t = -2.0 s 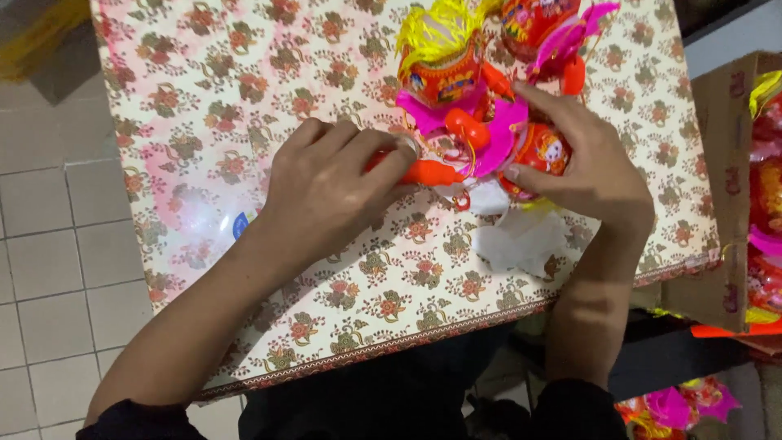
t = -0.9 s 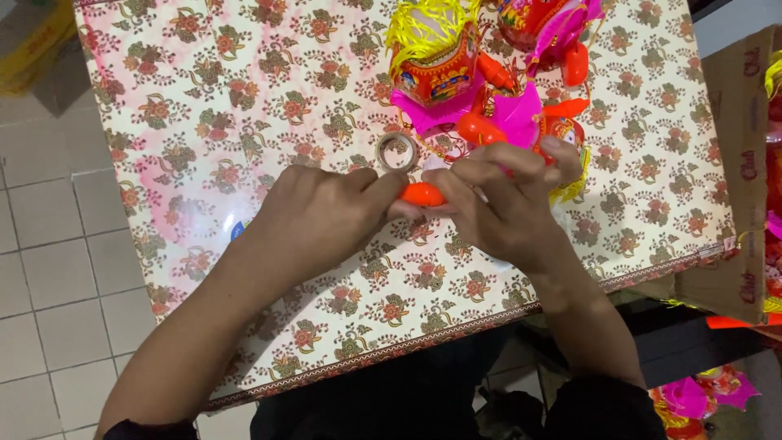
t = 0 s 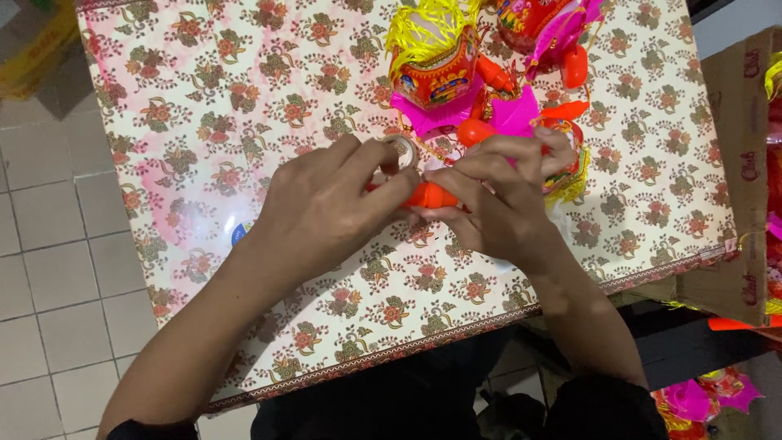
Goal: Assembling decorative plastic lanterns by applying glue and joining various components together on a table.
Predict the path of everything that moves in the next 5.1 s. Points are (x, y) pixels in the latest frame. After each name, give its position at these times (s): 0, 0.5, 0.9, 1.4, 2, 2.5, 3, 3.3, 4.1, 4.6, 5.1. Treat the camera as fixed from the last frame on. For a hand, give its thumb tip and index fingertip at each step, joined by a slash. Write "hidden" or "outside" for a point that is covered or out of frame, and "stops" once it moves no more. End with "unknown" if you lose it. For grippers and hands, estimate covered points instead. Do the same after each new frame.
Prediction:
orange plastic handle tube: (381, 191) (397, 198) (407, 190) (408, 190) (397, 180) (391, 186) (392, 170) (363, 134) (348, 151) (329, 139) (375, 186)
orange handle cap: (440, 196) (437, 190) (428, 186) (427, 189) (429, 175) (443, 199) (442, 205) (442, 205) (442, 205) (442, 205) hidden
blue and white battery: hidden hidden hidden hidden (417, 191) (433, 195) (473, 176) (435, 166) hidden hidden hidden
left hand: (421, 193)/(400, 178) (427, 227)/(411, 181) (409, 190)/(417, 170) (409, 188)/(398, 196) (401, 182)/(425, 169) (421, 202)/(430, 180) (411, 184)/(410, 158) (357, 142)/(358, 111) (409, 191)/(414, 185) (420, 173)/(407, 158) (379, 194)/(392, 178)
right hand: (424, 205)/(438, 183) (422, 202)/(430, 175) (426, 186)/(424, 172) (432, 186)/(421, 178) (425, 185)/(428, 165) (427, 210)/(436, 179) (491, 181)/(493, 166) (440, 173)/(447, 162) (418, 203)/(416, 166) (437, 178)/(440, 160) (405, 187)/(423, 171)

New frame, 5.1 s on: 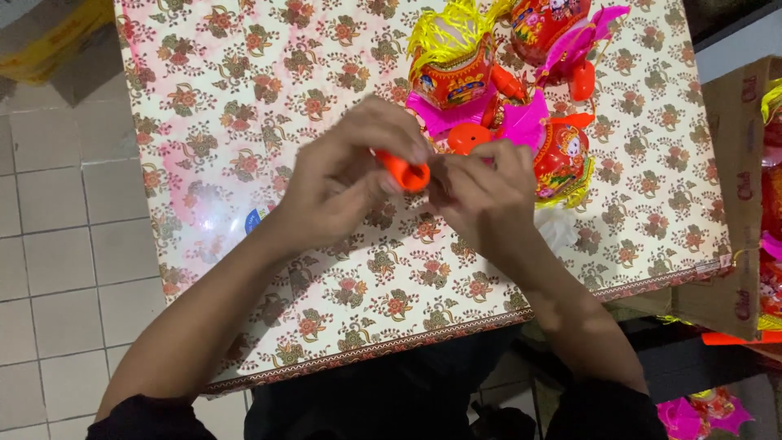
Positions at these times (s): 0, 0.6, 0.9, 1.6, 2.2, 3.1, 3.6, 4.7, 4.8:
orange plastic handle tube: (398, 167) (416, 214) (395, 161) (401, 183) (410, 174) (403, 180) (410, 168) (415, 160) (423, 160)
orange handle cap: hidden hidden hidden hidden (441, 183) (444, 187) (460, 182) (494, 181) (499, 175)
left hand: (401, 176)/(414, 162) (416, 230)/(441, 228) (413, 177)/(437, 160) (421, 202)/(406, 172) (427, 181)/(420, 163) (438, 215)/(392, 167) (435, 198)/(418, 150) (406, 159)/(419, 99) (407, 166)/(430, 110)
right hand: (418, 181)/(437, 166) (432, 173)/(437, 176) (424, 188)/(430, 173) (462, 212)/(433, 200) (436, 198)/(454, 189) (441, 206)/(455, 200) (455, 197)/(478, 188) (493, 195)/(506, 178) (496, 189)/(521, 179)

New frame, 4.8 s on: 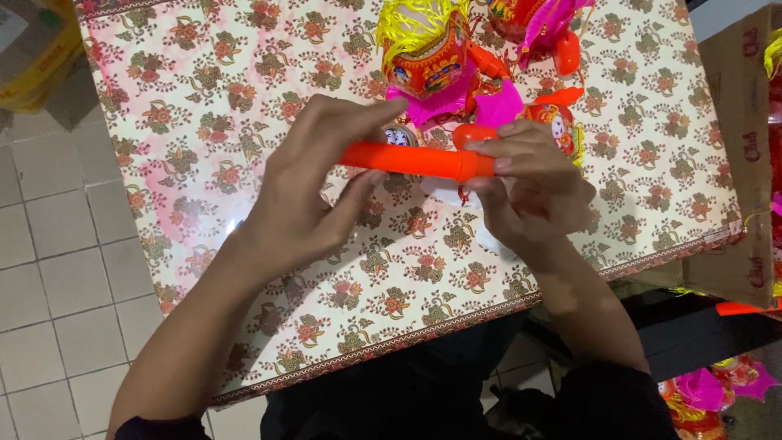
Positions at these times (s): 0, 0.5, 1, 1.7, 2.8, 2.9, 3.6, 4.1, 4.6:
orange plastic handle tube: (393, 159) (393, 171) (383, 119) (413, 196) (404, 219) (407, 222) (410, 240) (406, 233) (414, 261)
orange handle cap: (478, 165) (446, 174) (425, 113) (392, 150) (398, 163) (403, 168) (408, 193) (402, 192) (419, 205)
red lantern with pink roof: (542, 127) (542, 127) (538, 131) (508, 167) (452, 226) (452, 234) (450, 256) (444, 258) (458, 283)
crumpled white tissue: (445, 191) (445, 191) (445, 191) (445, 191) (542, 232) (534, 257) (514, 271) (497, 275) (540, 292)
left hand: (376, 166)/(392, 107) (396, 167)/(393, 156) (365, 148)/(379, 91) (455, 256)/(434, 167) (437, 242)/(432, 200) (433, 253)/(432, 212) (442, 280)/(448, 221) (438, 287)/(438, 219) (441, 294)/(436, 248)
right hand: (475, 181)/(499, 168) (440, 194)/(465, 179) (516, 168)/(525, 69) (556, 178)/(569, 124) (568, 217)/(563, 217) (555, 252)/(559, 236) (513, 276)/(541, 232) (499, 288)/(501, 238) (533, 263)/(521, 278)

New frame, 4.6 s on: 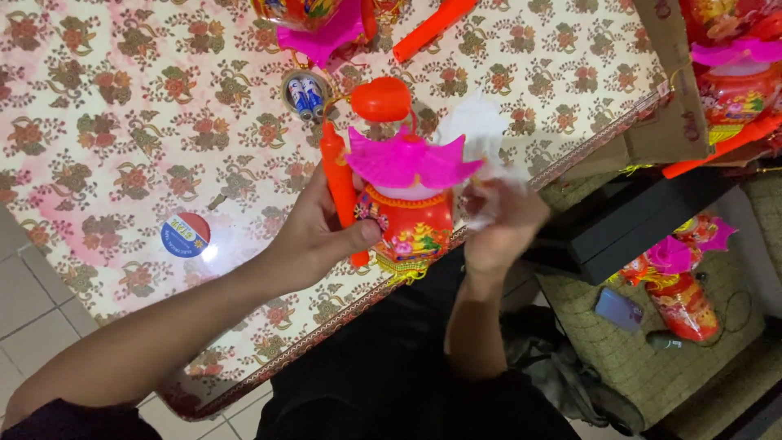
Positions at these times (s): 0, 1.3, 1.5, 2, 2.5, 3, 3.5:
orange plastic handle tube: (345, 198) (336, 181) (335, 168) (339, 188) (331, 175) (324, 171) (331, 177)
orange handle cap: (330, 137) (317, 129) (327, 126) (320, 133) (306, 116) (301, 125) (312, 131)
red lantern with pink roof: (407, 214) (395, 201) (387, 216) (399, 220) (387, 200) (388, 210) (381, 207)
crumpled white tissue: (489, 199) (437, 205) (432, 212) (438, 217) (444, 212) (440, 204) (417, 226)
left hand: (380, 222)/(366, 179) (359, 200)/(363, 144) (364, 221)/(361, 137) (370, 215)/(369, 165) (344, 175)/(365, 141) (346, 185)/(363, 138) (383, 236)/(364, 150)
right hand: (477, 173)/(471, 193) (435, 226)/(448, 170) (445, 222)/(433, 189) (448, 211)/(431, 196) (447, 228)/(457, 208) (445, 226)/(435, 165) (406, 239)/(431, 193)

